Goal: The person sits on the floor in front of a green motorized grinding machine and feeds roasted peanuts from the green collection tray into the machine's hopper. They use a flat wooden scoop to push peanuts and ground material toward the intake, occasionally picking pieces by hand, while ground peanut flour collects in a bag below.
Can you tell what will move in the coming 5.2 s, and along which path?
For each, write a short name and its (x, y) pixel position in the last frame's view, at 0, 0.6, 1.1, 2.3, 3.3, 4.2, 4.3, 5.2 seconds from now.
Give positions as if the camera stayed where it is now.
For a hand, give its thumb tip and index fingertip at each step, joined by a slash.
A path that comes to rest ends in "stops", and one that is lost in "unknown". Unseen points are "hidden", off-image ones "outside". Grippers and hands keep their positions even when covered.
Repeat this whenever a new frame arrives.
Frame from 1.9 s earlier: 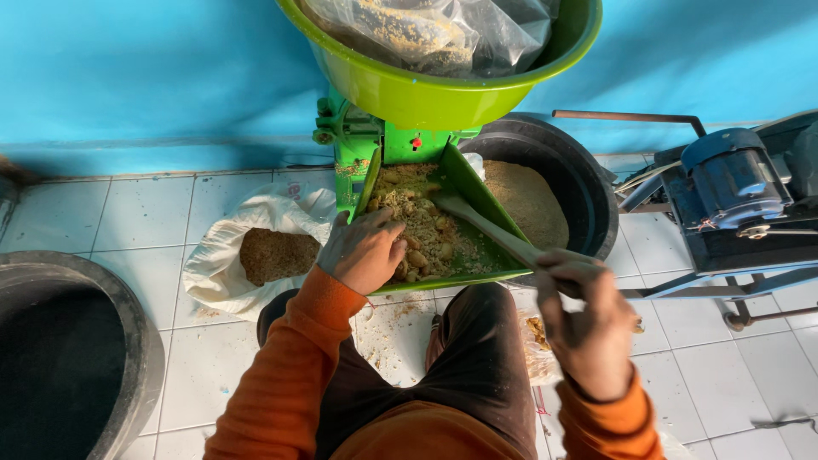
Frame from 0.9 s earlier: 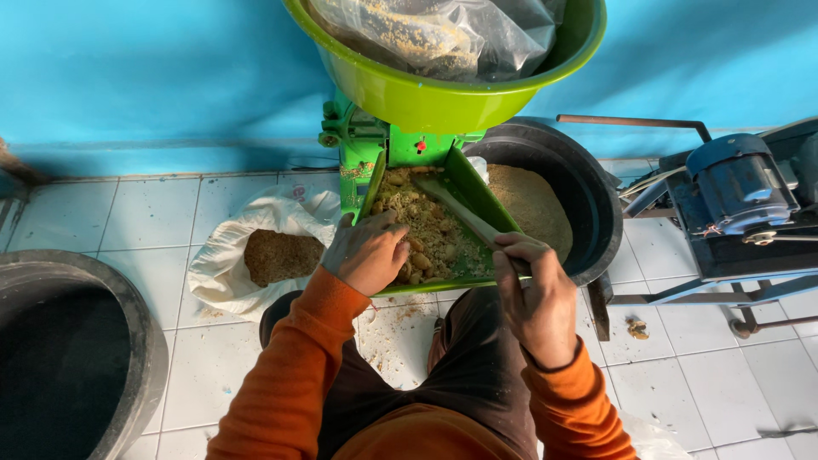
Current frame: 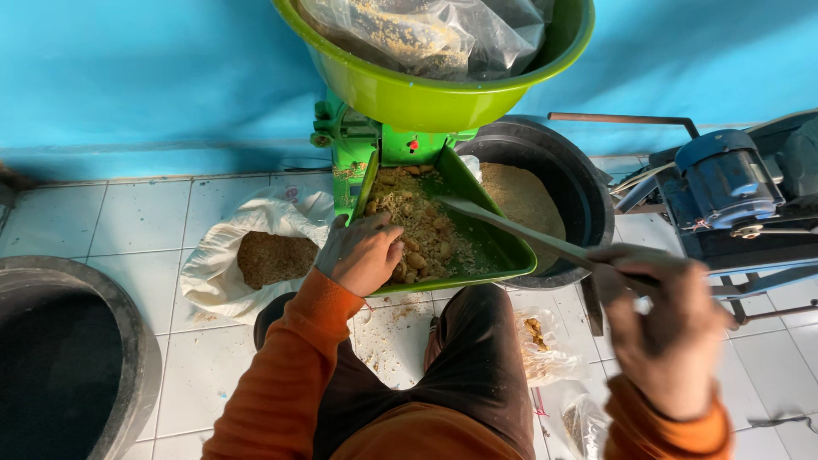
flat wooden spatula: (530, 236) (476, 224) (459, 214) (546, 270) (573, 256) (507, 241) (494, 232) (474, 217)
left hand: (396, 245)/(395, 235) (400, 248)/(397, 244) (401, 247)/(402, 240) (416, 239)/(414, 235) (462, 211)/(422, 230) (447, 282)/(417, 254) (443, 282)/(414, 255) (443, 276)/(413, 251)
right hand: (608, 278)/(629, 271) (503, 258)/(514, 255) (473, 252)/(483, 243) (615, 321)/(633, 322) (596, 302)/(617, 293) (544, 286)/(564, 281) (524, 272)/(539, 268) (487, 249)/(495, 244)

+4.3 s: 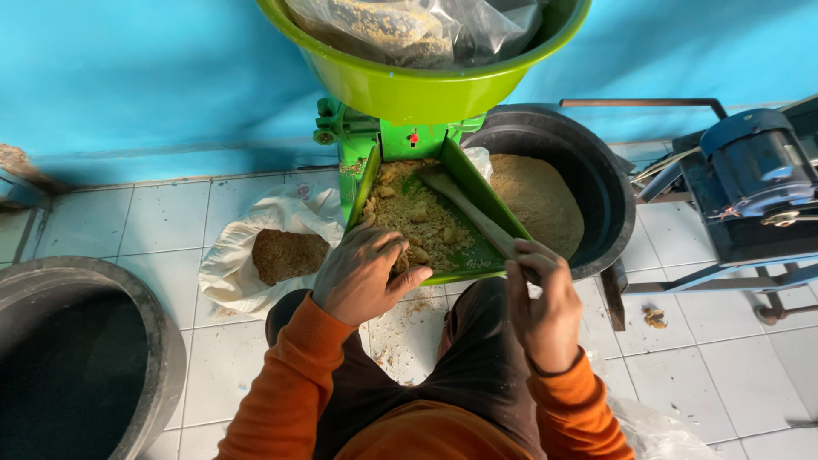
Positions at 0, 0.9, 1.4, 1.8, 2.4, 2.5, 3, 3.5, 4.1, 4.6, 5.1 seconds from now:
flat wooden spatula: (479, 220) (459, 204) (499, 225) (464, 203) (470, 209) (460, 206) (453, 209) (441, 210) (508, 238) (438, 220) (424, 217)
left hand: (428, 273)/(400, 246) (428, 267)/(400, 241) (428, 267)/(401, 239) (426, 268)/(399, 241) (429, 266)/(404, 242) (429, 267)/(403, 243) (421, 267)/(396, 244) (408, 271)/(384, 252) (406, 270)/(384, 252) (406, 268)/(381, 260) (407, 265)/(387, 252)
right hand: (512, 262)/(528, 258) (474, 239)/(481, 232) (534, 261)/(550, 256) (477, 242)/(483, 230) (491, 248)/(499, 239) (474, 244)/(480, 234) (474, 242)/(476, 231) (474, 251)/(476, 241) (578, 282)/(581, 265) (479, 261)/(479, 253) (451, 248)/(452, 237)

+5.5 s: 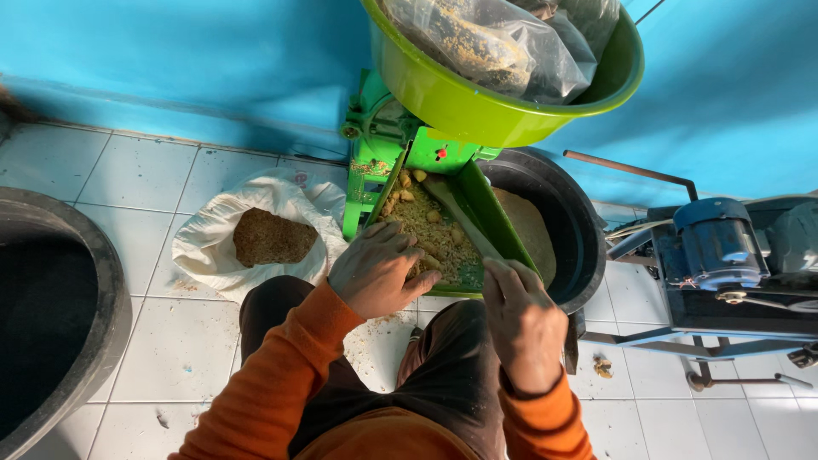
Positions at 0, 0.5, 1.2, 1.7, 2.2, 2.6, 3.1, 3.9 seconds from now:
flat wooden spatula: (473, 233) (474, 241) (482, 230) (484, 229) (483, 227) (499, 239) (496, 239) (472, 220)
right hand: (492, 273)/(496, 262) (494, 288)/(500, 277) (503, 267)/(507, 257) (498, 263)/(503, 252) (495, 261)/(498, 252) (519, 275)/(522, 265) (524, 277)/(528, 267) (480, 250)/(484, 240)

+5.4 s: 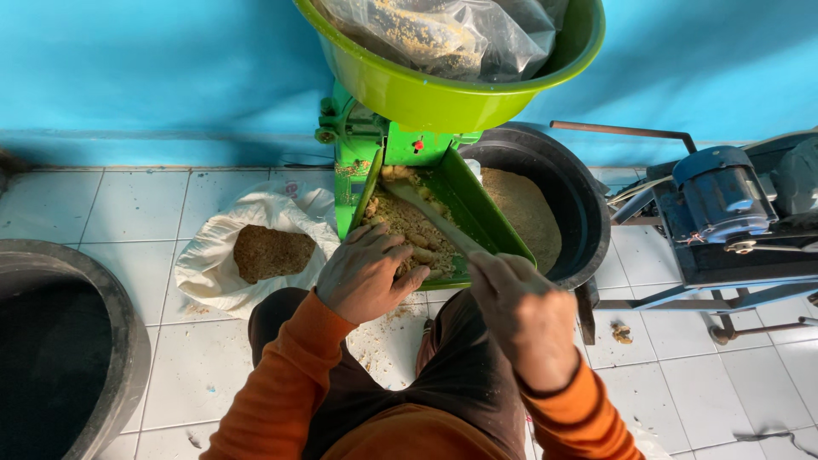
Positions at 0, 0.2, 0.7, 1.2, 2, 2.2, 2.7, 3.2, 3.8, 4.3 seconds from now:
flat wooden spatula: (450, 230) (447, 230) (453, 237) (432, 217) (516, 255) (482, 229) (451, 225) (474, 231) (475, 234) (458, 221)
left hand: (424, 273)/(406, 258) (425, 272)/(404, 256) (422, 270)/(402, 251) (421, 272)/(405, 255) (401, 246)/(384, 222) (399, 243)/(386, 228) (385, 241)/(387, 223) (384, 218)/(386, 209) (393, 225)/(392, 217) (390, 235)/(384, 228)
right hand: (477, 266)/(481, 256) (472, 269)/(476, 256) (480, 279)/(484, 267) (445, 254)/(451, 245) (571, 304)/(574, 285) (514, 267)/(517, 255) (466, 255)/(471, 247) (497, 264)/(502, 254) (494, 268)/(500, 258) (467, 250)/(472, 240)

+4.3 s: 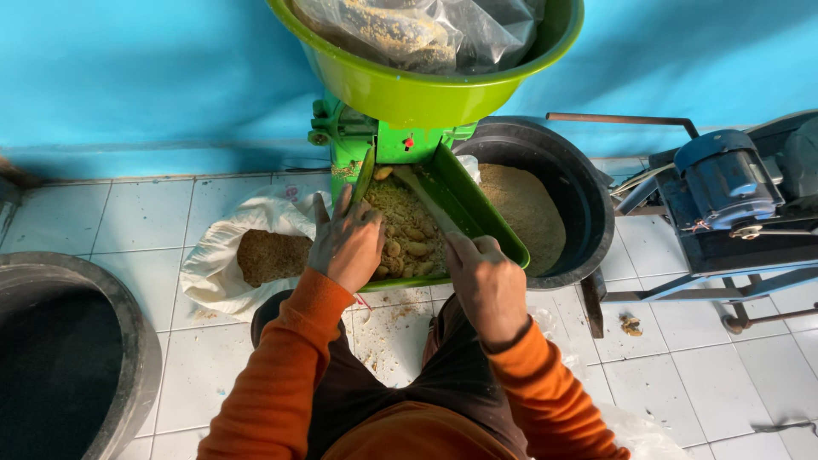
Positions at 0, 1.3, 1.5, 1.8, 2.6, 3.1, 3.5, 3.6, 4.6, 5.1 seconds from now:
flat wooden spatula: (440, 215) (440, 229) (438, 220) (427, 217) (557, 236) (511, 234) (480, 228) (467, 222) (443, 209) (440, 208)
left hand: (378, 232)/(372, 226) (381, 231)/(369, 225) (380, 232)/(368, 226) (375, 234)/(372, 220) (422, 201)/(422, 200) (398, 268)/(404, 247) (393, 256)/(398, 244) (390, 255)/(397, 247) (388, 258)/(393, 249) (386, 254)/(388, 247)
right hand: (449, 244)/(455, 233) (457, 257)/(465, 246) (452, 247)/(459, 235) (437, 247)/(443, 234) (648, 286)/(649, 264) (550, 272)/(554, 256) (496, 255)/(502, 244) (493, 253)/(499, 247) (464, 231)/(473, 229) (462, 230)/(468, 225)

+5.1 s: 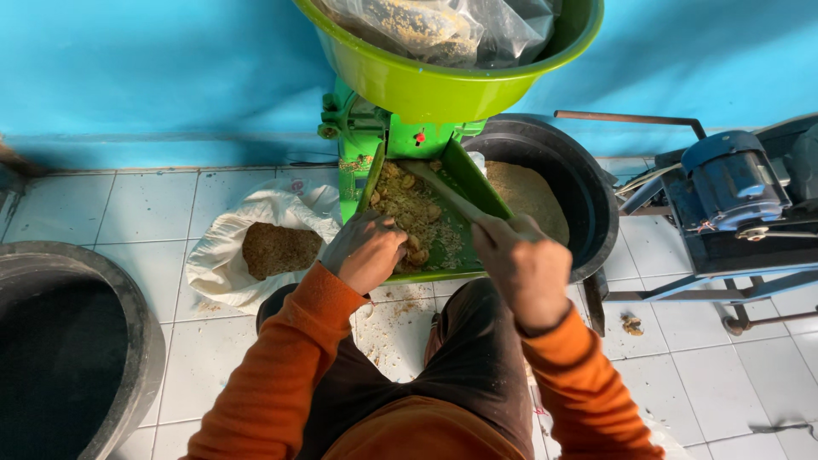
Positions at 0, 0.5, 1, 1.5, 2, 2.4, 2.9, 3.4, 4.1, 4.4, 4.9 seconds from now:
flat wooden spatula: (458, 202) (472, 213) (515, 230) (524, 229) (504, 222) (468, 216) (538, 228) (591, 265) (508, 221) (500, 222) (500, 206)
left hand: (399, 247)/(402, 240) (386, 245)/(387, 248) (424, 232)/(420, 229) (423, 181)/(419, 181) (411, 199)/(417, 192) (401, 231)/(406, 209) (430, 253)/(437, 225) (441, 182)/(432, 189) (423, 235)/(415, 222) stops
right hand: (479, 224)/(485, 219) (488, 242)/(497, 236) (550, 261)/(558, 251) (549, 259)/(556, 251) (527, 252)/(533, 246) (488, 247)/(496, 243) (590, 266)/(596, 252) (649, 304)/(657, 293) (527, 245)/(537, 246) (519, 243)/(524, 244) (518, 222)/(530, 227)

